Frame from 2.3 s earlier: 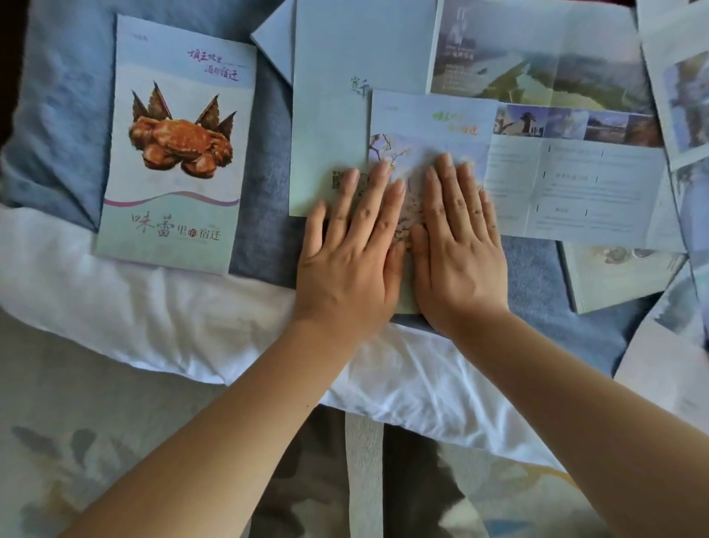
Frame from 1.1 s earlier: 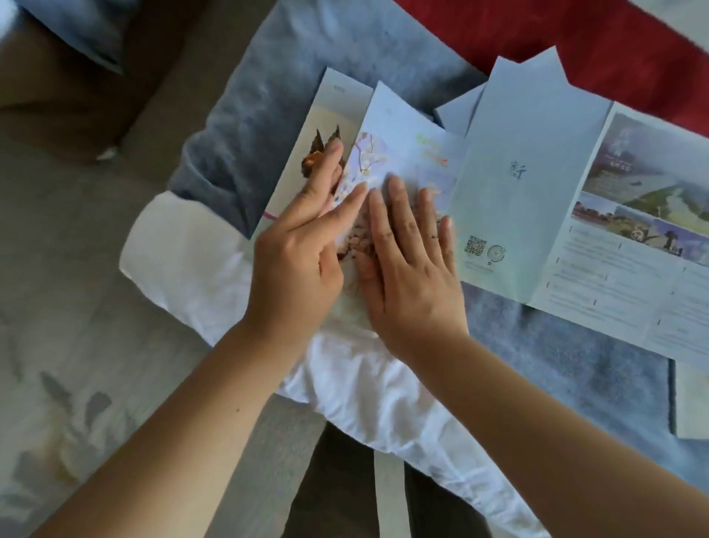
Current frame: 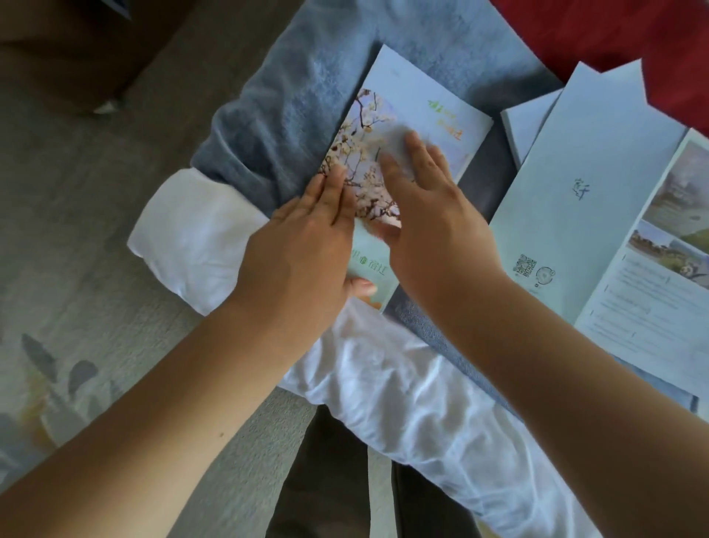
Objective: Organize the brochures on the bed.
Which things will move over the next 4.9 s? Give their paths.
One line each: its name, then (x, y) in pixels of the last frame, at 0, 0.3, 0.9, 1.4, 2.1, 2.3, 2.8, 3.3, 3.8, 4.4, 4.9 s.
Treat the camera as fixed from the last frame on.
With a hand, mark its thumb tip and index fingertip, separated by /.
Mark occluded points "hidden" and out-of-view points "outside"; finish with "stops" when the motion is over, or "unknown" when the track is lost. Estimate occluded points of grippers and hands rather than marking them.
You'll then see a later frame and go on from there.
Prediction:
blossom cover brochure: (388, 183) (388, 179) (356, 178) (340, 180) stops
beige brochure with wine jar cover: outside outside outside outside outside (706, 301) (612, 342) (620, 343) (636, 312) (579, 339) (616, 358)
left hand: (378, 276)/(350, 172) (368, 246)/(350, 168) (422, 265)/(415, 205) (651, 328)/(656, 250) outside outside outside outside outside (634, 356)/(681, 319) (544, 272)/(559, 207)
right hand: (383, 218)/(387, 143) (375, 221)/(375, 142) (434, 219)/(426, 159) outside outside outside outside outside outside outside outside

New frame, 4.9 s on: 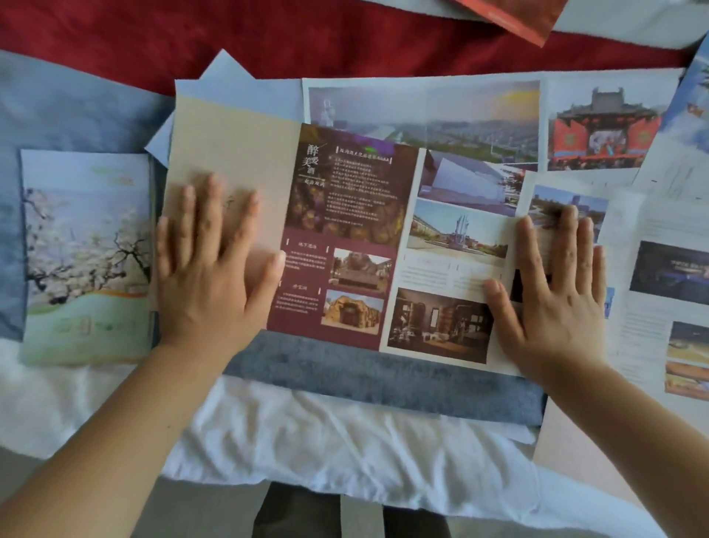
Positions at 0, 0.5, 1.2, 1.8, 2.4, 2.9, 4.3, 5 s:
beige brochure with wine jar cover: (504, 266) (497, 247) (468, 242) (511, 250) (490, 252) (357, 228) (402, 233) (392, 227)
left hand: (271, 255)/(248, 196) (226, 240)/(205, 185) (329, 256)/(288, 168) (473, 279)/(448, 197) (436, 288)/(421, 219) (254, 278)/(226, 214) (401, 310)/(330, 207) (446, 302)/(423, 204)
right hand: (496, 279)/(533, 219) (363, 251)/(379, 193) (432, 272)/(458, 210) (582, 302)/(624, 244) (558, 311)/(597, 252) (457, 272)/(483, 208) (439, 278)/(478, 209) (504, 290)/(544, 231)

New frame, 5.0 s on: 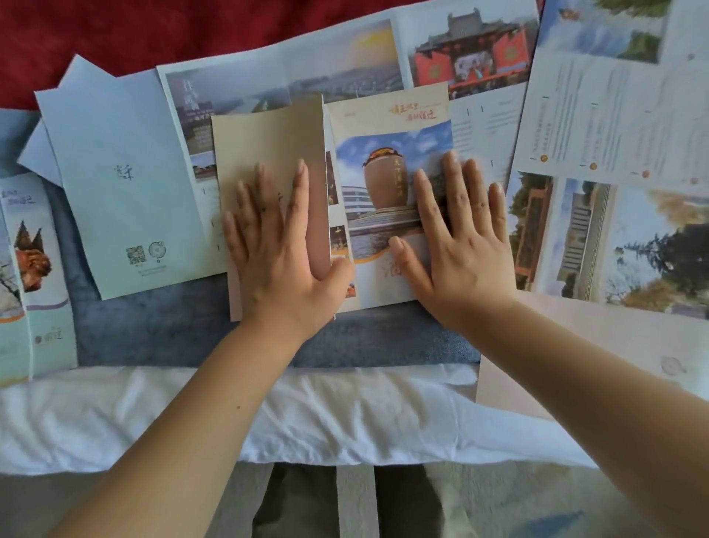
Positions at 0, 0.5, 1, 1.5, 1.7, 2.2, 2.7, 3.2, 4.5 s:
beige brochure with wine jar cover: (338, 205) (344, 202) (344, 201) (341, 202) (337, 201) (292, 214) (145, 210) (148, 233) outside
left hand: (342, 257)/(293, 164) (346, 227)/(312, 177) (348, 227)/(312, 177) (333, 237)/(299, 178) (314, 214)/(262, 165) (312, 230)/(278, 172) (119, 258)/(76, 184) (175, 275)/(142, 230) outside
right hand: (399, 235)/(429, 169) (401, 233)/(434, 169) (400, 231)/(429, 169) (410, 222)/(426, 167) (409, 214)/(422, 162) (322, 240)/(316, 182) (228, 260)/(231, 202) (196, 276)/(187, 225) outside

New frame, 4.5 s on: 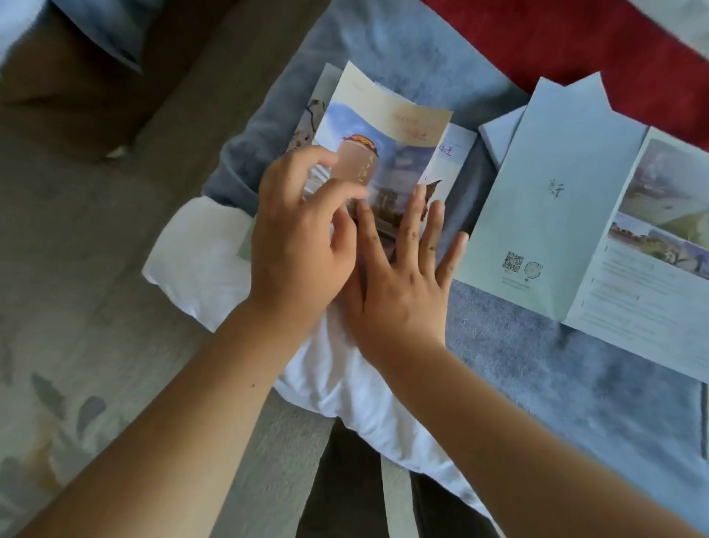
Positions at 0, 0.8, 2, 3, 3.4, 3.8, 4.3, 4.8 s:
beige brochure with wine jar cover: (366, 177) (390, 194) (323, 178) stops
blue-green brochure with horseman statue cover: (642, 227) (642, 227) (607, 249) (498, 272) (509, 284) (528, 296) (525, 299) (531, 302)
left hand: (337, 201)/(351, 190) (349, 204)/(347, 163) (606, 276)/(598, 209) (602, 364)/(623, 306) (585, 378)/(600, 316) (524, 334)/(520, 253) (544, 316)/(481, 217) (526, 307)/(472, 221)
right hand: (347, 254)/(367, 196) (375, 243)/(404, 203) (635, 325)/(672, 271) (632, 424)/(663, 384) (626, 377)/(659, 331) (628, 362)/(681, 316) (585, 356)/(615, 304) (540, 331)/(573, 280)

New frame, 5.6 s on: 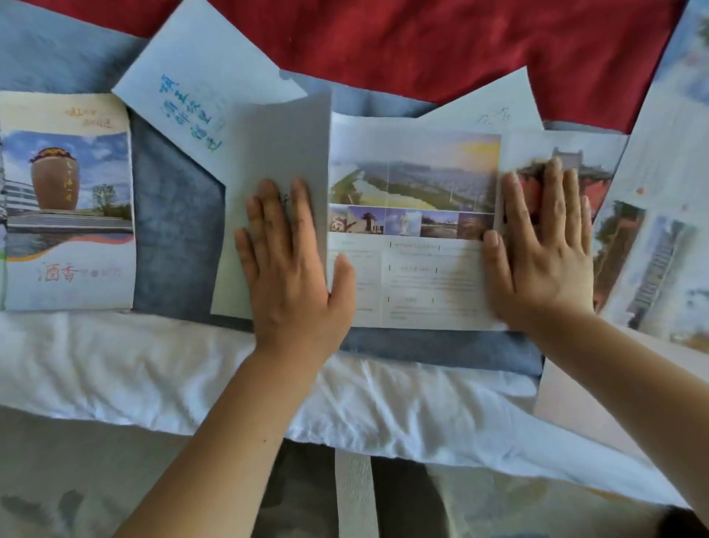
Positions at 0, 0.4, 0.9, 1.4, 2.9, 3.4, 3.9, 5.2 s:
blue-green brochure with horseman statue cover: (421, 222) (479, 224) (480, 220) (482, 226) (418, 245) (458, 251) (493, 252) (581, 251)
left hand: (339, 253)/(285, 182) (456, 255)/(415, 192) (474, 254)/(461, 195) (471, 257)/(470, 205) (355, 290)/(311, 217) (433, 298)/(395, 222) (462, 296)/(417, 219) (557, 292)/(550, 228)
right hand: (493, 228)/(518, 172) (496, 225)/(522, 171) (506, 225)/(525, 172) (510, 225)/(530, 171) (445, 249)/(469, 191) (465, 251)/(475, 195) (545, 261)/(571, 205) (646, 255)/(661, 211)

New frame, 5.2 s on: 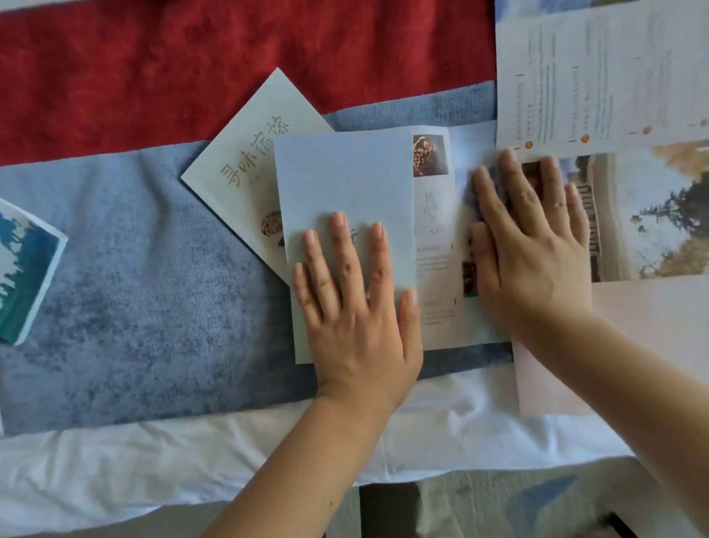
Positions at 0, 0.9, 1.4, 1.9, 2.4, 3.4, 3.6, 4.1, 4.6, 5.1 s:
blue-green brochure with horseman statue cover: (415, 238) (447, 232) (273, 283) (186, 305) (200, 302) (90, 302) (102, 297) (114, 289) (59, 303) outside
left hand: (404, 289)/(368, 228) (431, 295)/(415, 236) (258, 345)/(237, 288) (172, 363)/(118, 310) (181, 361)/(123, 293) (72, 375)/(53, 323) (118, 352)/(82, 313) (138, 347)/(88, 306) (51, 364)/(45, 336) outside
right hand: (483, 221)/(490, 167) (498, 218)/(501, 166) (360, 256)/(364, 197) (241, 284)/(259, 220) (242, 283)/(260, 219) (171, 321)/(164, 267) (160, 325)/(155, 272) (171, 317)/(159, 266) (126, 341)/(99, 287) outside

